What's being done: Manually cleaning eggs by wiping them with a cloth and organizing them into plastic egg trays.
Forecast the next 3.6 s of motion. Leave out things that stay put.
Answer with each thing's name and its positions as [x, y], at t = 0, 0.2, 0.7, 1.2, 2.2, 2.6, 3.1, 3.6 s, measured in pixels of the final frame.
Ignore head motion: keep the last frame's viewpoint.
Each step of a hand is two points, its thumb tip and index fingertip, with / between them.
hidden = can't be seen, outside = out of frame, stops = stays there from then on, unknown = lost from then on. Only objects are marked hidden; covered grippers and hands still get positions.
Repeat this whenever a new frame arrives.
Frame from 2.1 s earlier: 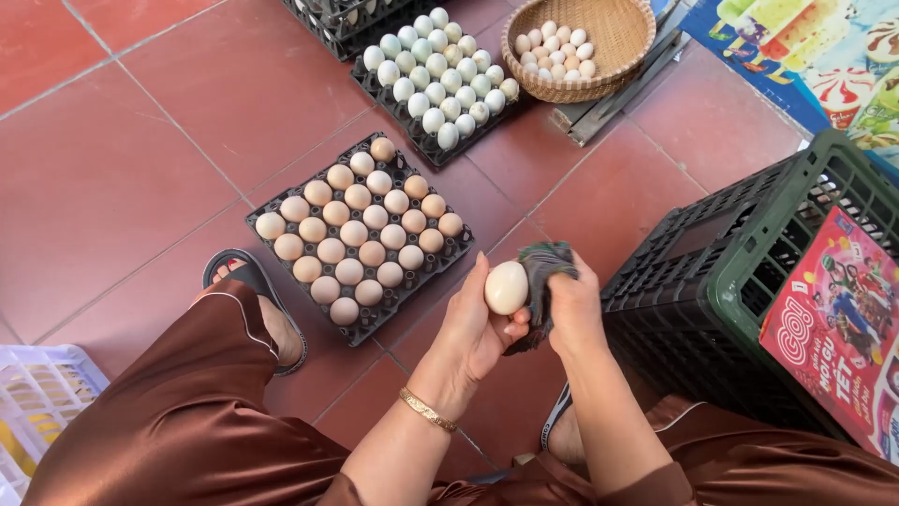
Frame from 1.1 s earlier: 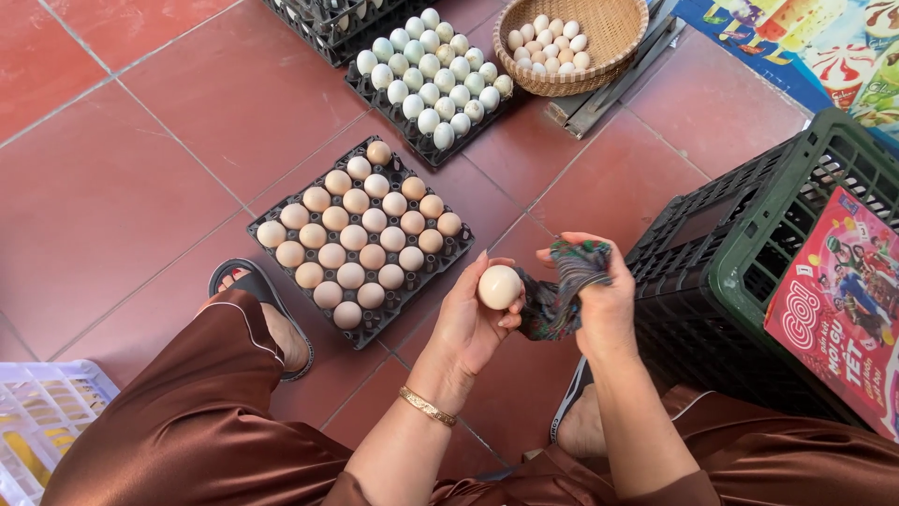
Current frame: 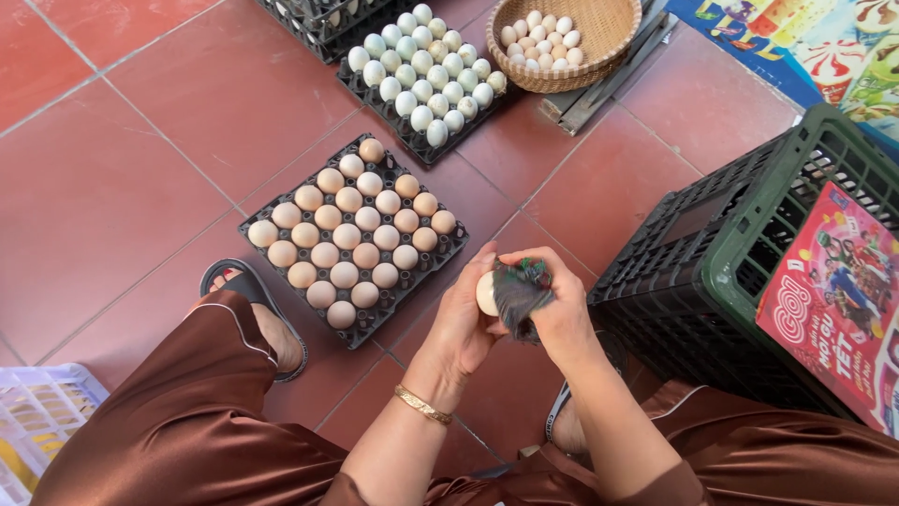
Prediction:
dark patterned cloth: [521, 295] [545, 293] [561, 292] [540, 271] [522, 282] [532, 300] [575, 337] [590, 324]
cream-white egg: [492, 292] [494, 284] [505, 266] [504, 272] [500, 281] [508, 285] [479, 267] [403, 194]
left hand: [491, 256]/[493, 245] [475, 252]/[492, 244] [482, 249]/[515, 260] [486, 244]/[507, 265] [499, 250]/[487, 276] [502, 259]/[498, 271] [459, 249]/[492, 265] [407, 187]/[388, 179]
right hand: [505, 285]/[504, 258] [546, 259]/[545, 260] [575, 253]/[557, 237] [531, 264]/[521, 241] [529, 267]/[517, 256] [536, 282]/[518, 255] [577, 295]/[568, 279] [603, 275]/[591, 278]

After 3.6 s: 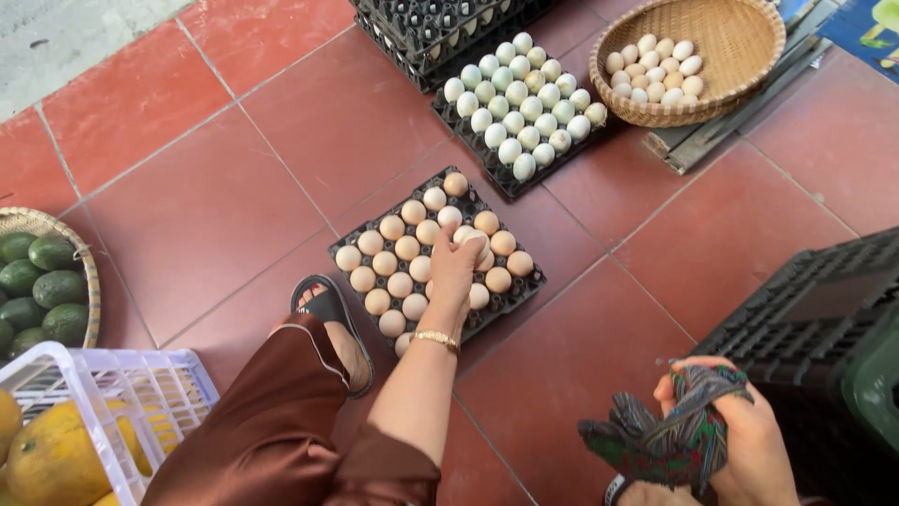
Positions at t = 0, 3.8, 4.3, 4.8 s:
dark patterned cloth: [671, 429] hidden hidden [573, 329]
cream-white egg: [475, 243] [473, 200] stops
left hand: [479, 241]/[462, 226] [449, 196]/[428, 188] [432, 179]/[428, 162] [490, 230]/[484, 216]

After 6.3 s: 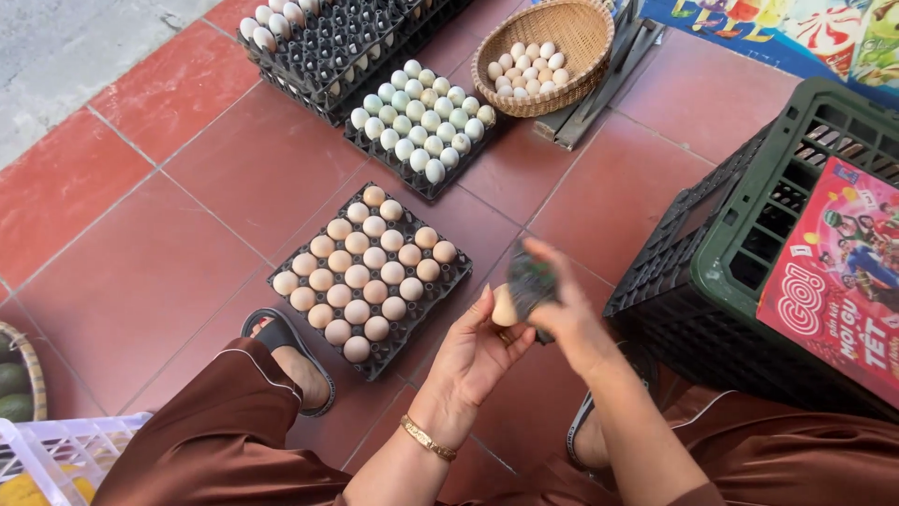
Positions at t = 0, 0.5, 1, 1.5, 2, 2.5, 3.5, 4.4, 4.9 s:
dark patterned cloth: [532, 285] [523, 288] [493, 297] [512, 277] [503, 273] [505, 270] [523, 288] [527, 288] [513, 294]
light brown egg: [506, 304] [503, 310] [480, 303] [484, 300] [483, 297] [480, 295] [486, 294] [486, 300] [482, 300]
left hand: [488, 286]/[508, 293] [483, 295]/[488, 311] [466, 285]/[479, 299] [464, 289]/[473, 305] [468, 293]/[476, 284] [464, 292]/[476, 279] [502, 316]/[481, 271] [511, 324]/[484, 277] [510, 326]/[485, 277]
right hand: [527, 307]/[524, 247] [509, 277]/[506, 260] [476, 300]/[490, 259] [483, 273]/[497, 251] [478, 268]/[487, 250] [490, 253]/[500, 238] [501, 256]/[506, 245] [511, 260]/[521, 246] [488, 281]/[503, 265]

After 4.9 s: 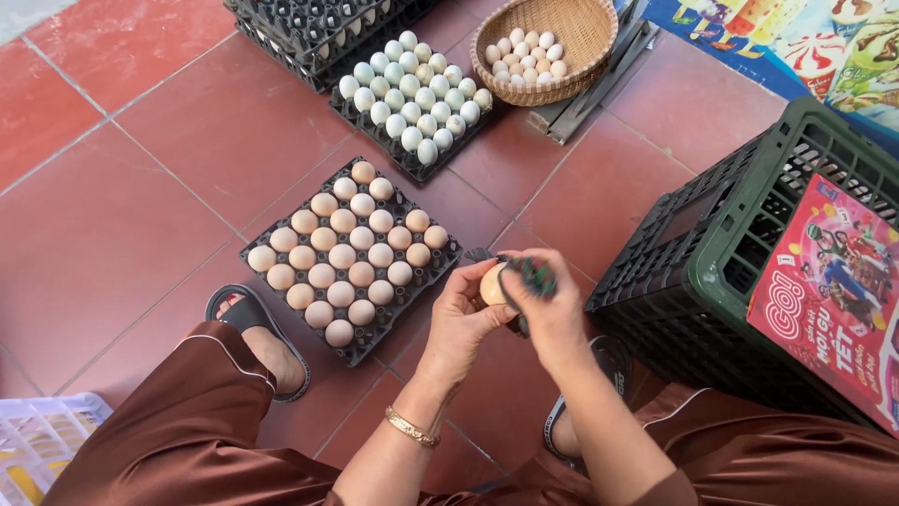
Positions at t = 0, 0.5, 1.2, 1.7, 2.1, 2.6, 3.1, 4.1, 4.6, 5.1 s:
dark patterned cloth: [528, 281] [531, 283] [547, 268] [537, 283] [538, 275] [519, 281] [529, 278] [554, 275] [526, 295] [535, 281]
light brown egg: [497, 285] [501, 284] [518, 292] [503, 290] [510, 298] [499, 300] [506, 301] [511, 293] stops
left hand: [525, 313]/[499, 261] [527, 316]/[502, 263] [543, 328]/[512, 267] [525, 321]/[503, 270] [533, 327]/[511, 274] [517, 324]/[500, 279] [518, 328]/[506, 278] [524, 314]/[509, 267] [537, 324]/[510, 270] [529, 321]/[506, 269]
right hand: [504, 266]/[519, 250] [501, 271]/[519, 254] [522, 252]/[539, 243] [516, 255]/[529, 254] [514, 255]/[528, 255] [495, 271]/[510, 259] [506, 269]/[518, 255] [537, 256]/[557, 243] [509, 288]/[509, 270] [513, 267]/[518, 263]

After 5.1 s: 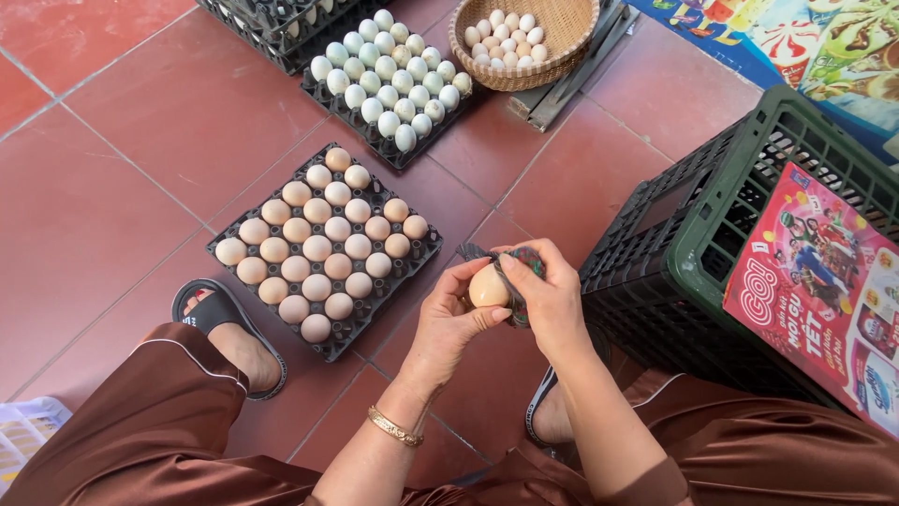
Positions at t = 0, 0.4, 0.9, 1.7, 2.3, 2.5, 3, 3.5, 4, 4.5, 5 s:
dark patterned cloth: [517, 274] [515, 280] [519, 265] [502, 286] [517, 272] [497, 289] [515, 263] [522, 264] [520, 268] [555, 287] [526, 281]
left hand: [512, 315]/[487, 261] [515, 315]/[489, 260] [519, 321]/[497, 263] [505, 319]/[474, 240] [513, 321]/[466, 243] [505, 314]/[455, 244] [508, 320]/[461, 244] [504, 317]/[487, 267] [496, 312]/[483, 267] [502, 307]/[471, 249] [508, 312]/[457, 237]
right hand: [495, 260]/[499, 255] [494, 278]/[501, 266] [500, 264]/[505, 256] [489, 284]/[499, 272] [496, 264]/[507, 254] [479, 283]/[491, 266] [497, 259]/[509, 248] [502, 254]/[512, 245] [506, 249]/[512, 240] [569, 251]/[568, 240] [510, 248]/[525, 223]

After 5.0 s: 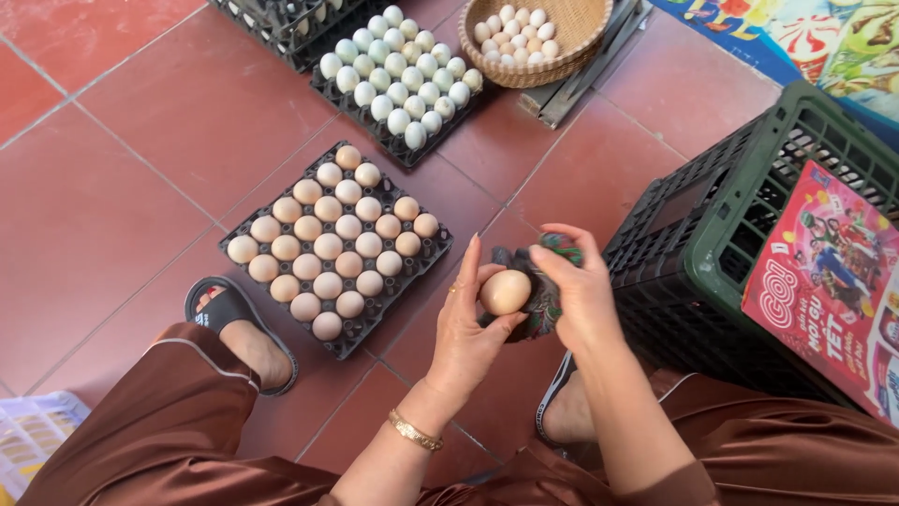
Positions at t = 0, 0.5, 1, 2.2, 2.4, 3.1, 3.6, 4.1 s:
dark patterned cloth: [541, 282] [540, 285] [530, 287] [529, 284] [511, 284] [530, 275] [569, 280] [515, 271]
light brown egg: [504, 291] [503, 289] [495, 291] [503, 295] [490, 287] [505, 289] [486, 283] [498, 304]
left hand: [523, 314]/[472, 238] [520, 316]/[471, 240] [514, 316]/[464, 239] [522, 319]/[465, 242] [512, 312]/[464, 239] [520, 314]/[471, 239] [464, 276]/[486, 264] [480, 283]/[496, 293]
right hand: [525, 250]/[541, 223] [520, 260]/[536, 226] [498, 275]/[523, 231] [509, 254]/[517, 232] [490, 287]/[510, 233] [507, 251]/[513, 230] [589, 244]/[597, 220] [493, 262]/[504, 234]

